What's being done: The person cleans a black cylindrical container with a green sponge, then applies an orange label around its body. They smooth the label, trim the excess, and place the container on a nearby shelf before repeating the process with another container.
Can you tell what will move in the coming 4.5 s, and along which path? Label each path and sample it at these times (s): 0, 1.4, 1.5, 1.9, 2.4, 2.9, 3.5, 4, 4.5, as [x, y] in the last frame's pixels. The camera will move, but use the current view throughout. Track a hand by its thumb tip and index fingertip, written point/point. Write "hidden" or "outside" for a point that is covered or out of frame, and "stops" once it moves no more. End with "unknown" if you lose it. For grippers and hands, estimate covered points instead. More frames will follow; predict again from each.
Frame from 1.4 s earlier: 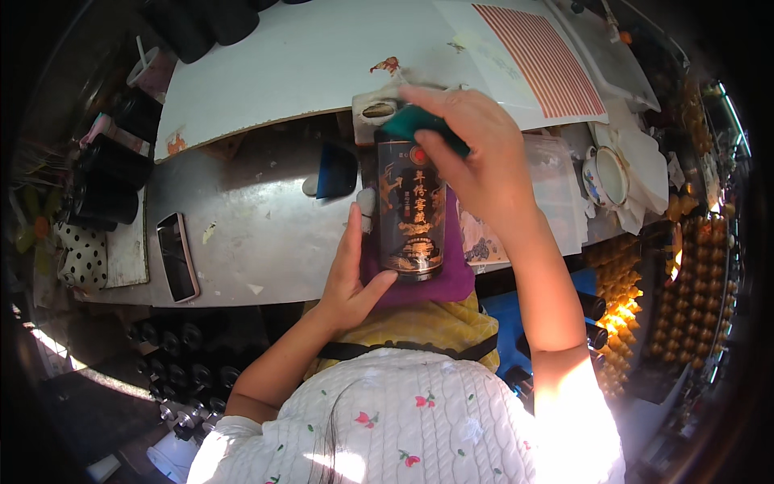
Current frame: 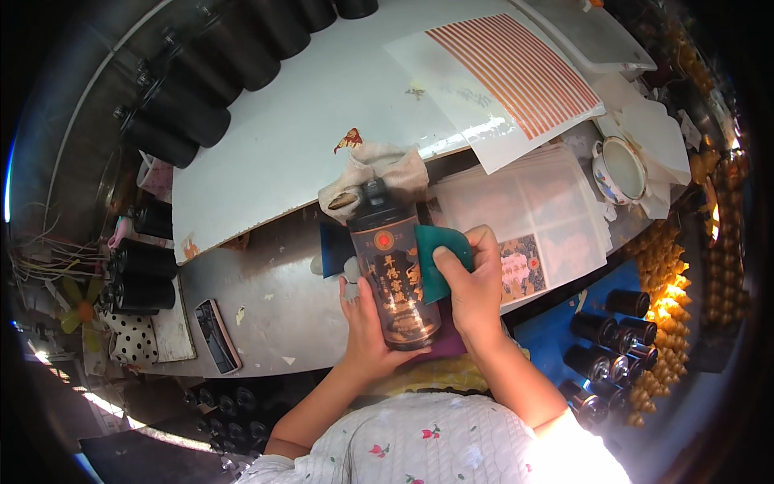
black bottle with ornate label: [394, 269] [407, 265] [410, 268] [408, 269] [418, 264] [414, 270] [419, 265] [415, 268] [403, 269]
green squeegee: [440, 257] [420, 227] [408, 253] [421, 343] [417, 356] [395, 221] [412, 372] [407, 262] [453, 247]
left hand: [431, 348]/[357, 277] [424, 327]/[338, 284] [424, 327]/[338, 285] [427, 327]/[338, 283] [430, 327]/[375, 271] [431, 326]/[381, 271] [431, 329]/[380, 271] [432, 329]/[380, 273] [418, 329]/[370, 275]
right hand: [436, 251]/[453, 249] [425, 276]/[410, 261] [427, 286]/[412, 277] [436, 343]/[427, 341] [437, 335]/[413, 331] [412, 261]/[388, 239] [436, 360]/[428, 358] [411, 268]/[395, 252] [446, 253]/[458, 245]

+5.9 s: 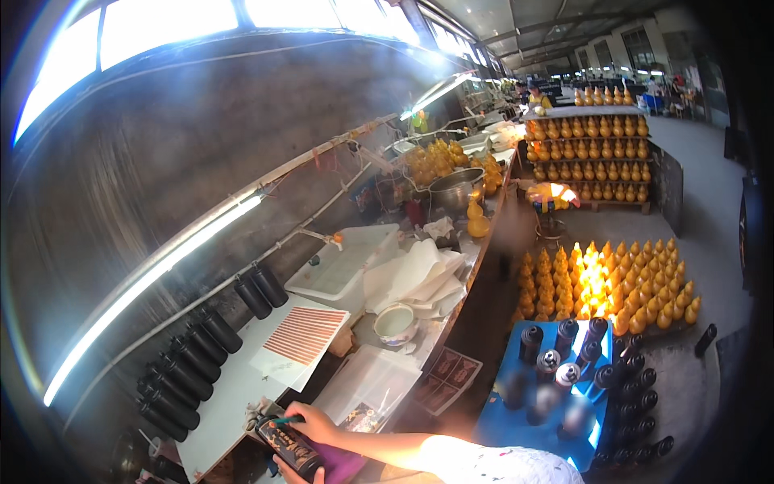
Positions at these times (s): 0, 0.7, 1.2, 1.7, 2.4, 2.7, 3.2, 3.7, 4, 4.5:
black bottle with ornate label: [289, 445] [282, 446] [282, 439] [293, 449] [305, 449] [294, 442] stops
green squeegee: [288, 420] [280, 435] [385, 386] [342, 395] [361, 374] [347, 391] [299, 424] [321, 390] [340, 380] [341, 377]
orange label strip: hidden hidden hidden [303, 359] [311, 368] [307, 382] [267, 423] [264, 423] [277, 416] [278, 414]
left hand: [317, 467]/[275, 455] [302, 473]/[266, 455] [329, 474]/[313, 447] [310, 473]/[296, 450] [333, 471]/[277, 451] [316, 459]/[286, 429] [289, 454]/[266, 426] [256, 445]/[257, 449] [261, 434]/[260, 439] [263, 434]/[265, 439]
right hand: [293, 426]/[290, 419] [287, 437]/[285, 430] [364, 368]/[360, 370] [331, 370]/[326, 361] [348, 345]/[347, 346] [335, 367]/[339, 366] [293, 411]/[291, 408] [305, 377]/[308, 377] [325, 368]/[328, 368] [324, 365]/[333, 364]

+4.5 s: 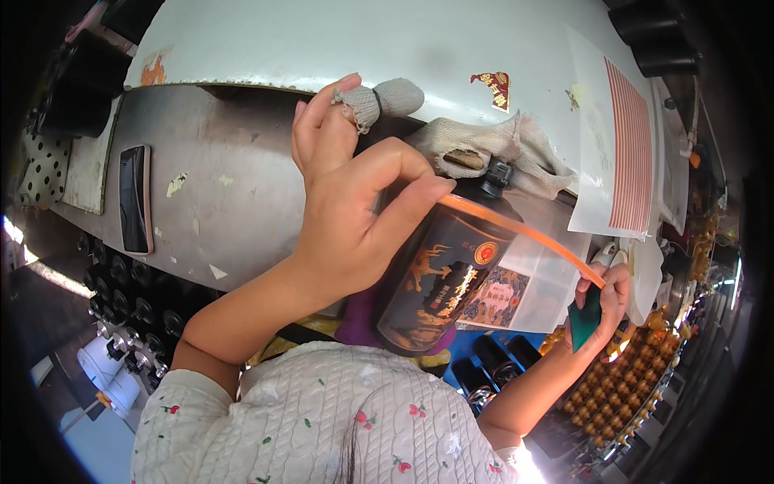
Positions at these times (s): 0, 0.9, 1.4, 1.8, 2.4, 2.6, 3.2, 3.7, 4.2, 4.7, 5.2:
black bottle with ornate label: [443, 269] [464, 262] [461, 263] [462, 261] [470, 252] [470, 247] [479, 266] [471, 266] [455, 258] [435, 257] [421, 257]
green squeegee: [584, 319] [594, 319] [596, 319] [598, 318] [592, 318] [592, 318] [590, 318] [585, 316] [574, 310] [572, 317] [562, 314]
orange label strip: [522, 229] [535, 238] [532, 238] [535, 240] [535, 236] [536, 236] [534, 236] [529, 236] [523, 235] [530, 239] [543, 241]
left hand: [439, 189]/[417, 185] [488, 315]/[483, 209] [474, 315]/[470, 207] [469, 320]/[463, 217] [489, 368]/[542, 295] [487, 366]/[533, 286] [479, 335]/[466, 225] [476, 359]/[476, 238] [467, 324]/[480, 238] [442, 307]/[436, 212] [455, 305]/[476, 232]
right hand: [610, 283]/[604, 285] [619, 286]/[614, 289] [626, 288]/[618, 289] [628, 287]/[619, 288] [622, 283]/[615, 286] [622, 284]/[614, 286] [619, 282]/[612, 285] [614, 284]/[606, 284] [601, 278]/[593, 278] [603, 282]/[592, 280] [587, 271]/[580, 274]

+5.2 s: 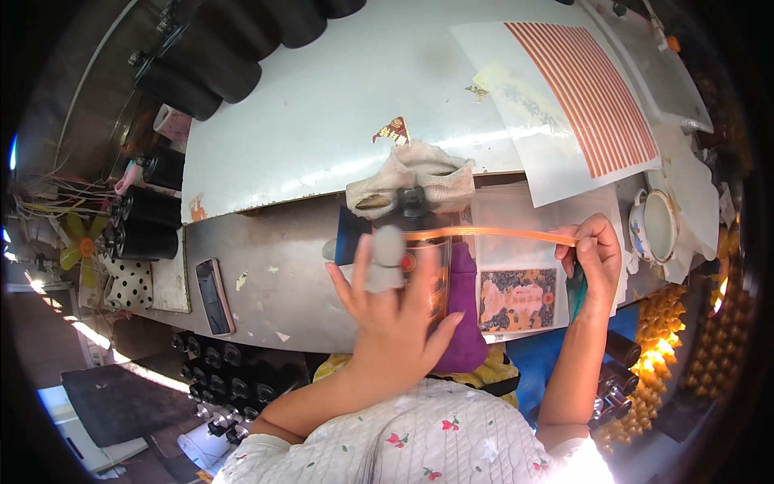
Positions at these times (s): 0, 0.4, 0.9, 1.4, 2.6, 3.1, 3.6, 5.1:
green squeegee: [576, 290] [578, 348] [578, 307] [567, 289] [551, 310] [541, 296] [527, 309] [525, 299]
orange label strip: [484, 231] [475, 262] [475, 248] [480, 240] [460, 247] [459, 240] [442, 240] [443, 242]
left hand: [451, 316]/[422, 248] [447, 316]/[383, 235] [440, 322]/[385, 239] [436, 312]/[424, 249] [427, 324]/[376, 241] [432, 318]/[440, 260] [428, 322]/[359, 234] [428, 320]/[383, 240]
right hand: [581, 235]/[582, 242] [599, 315]/[602, 295] [599, 248]/[595, 259] [580, 228]/[577, 237] [557, 250]/[563, 249] [549, 237]/[548, 244] [520, 247]/[528, 245] [527, 240]/[530, 242]

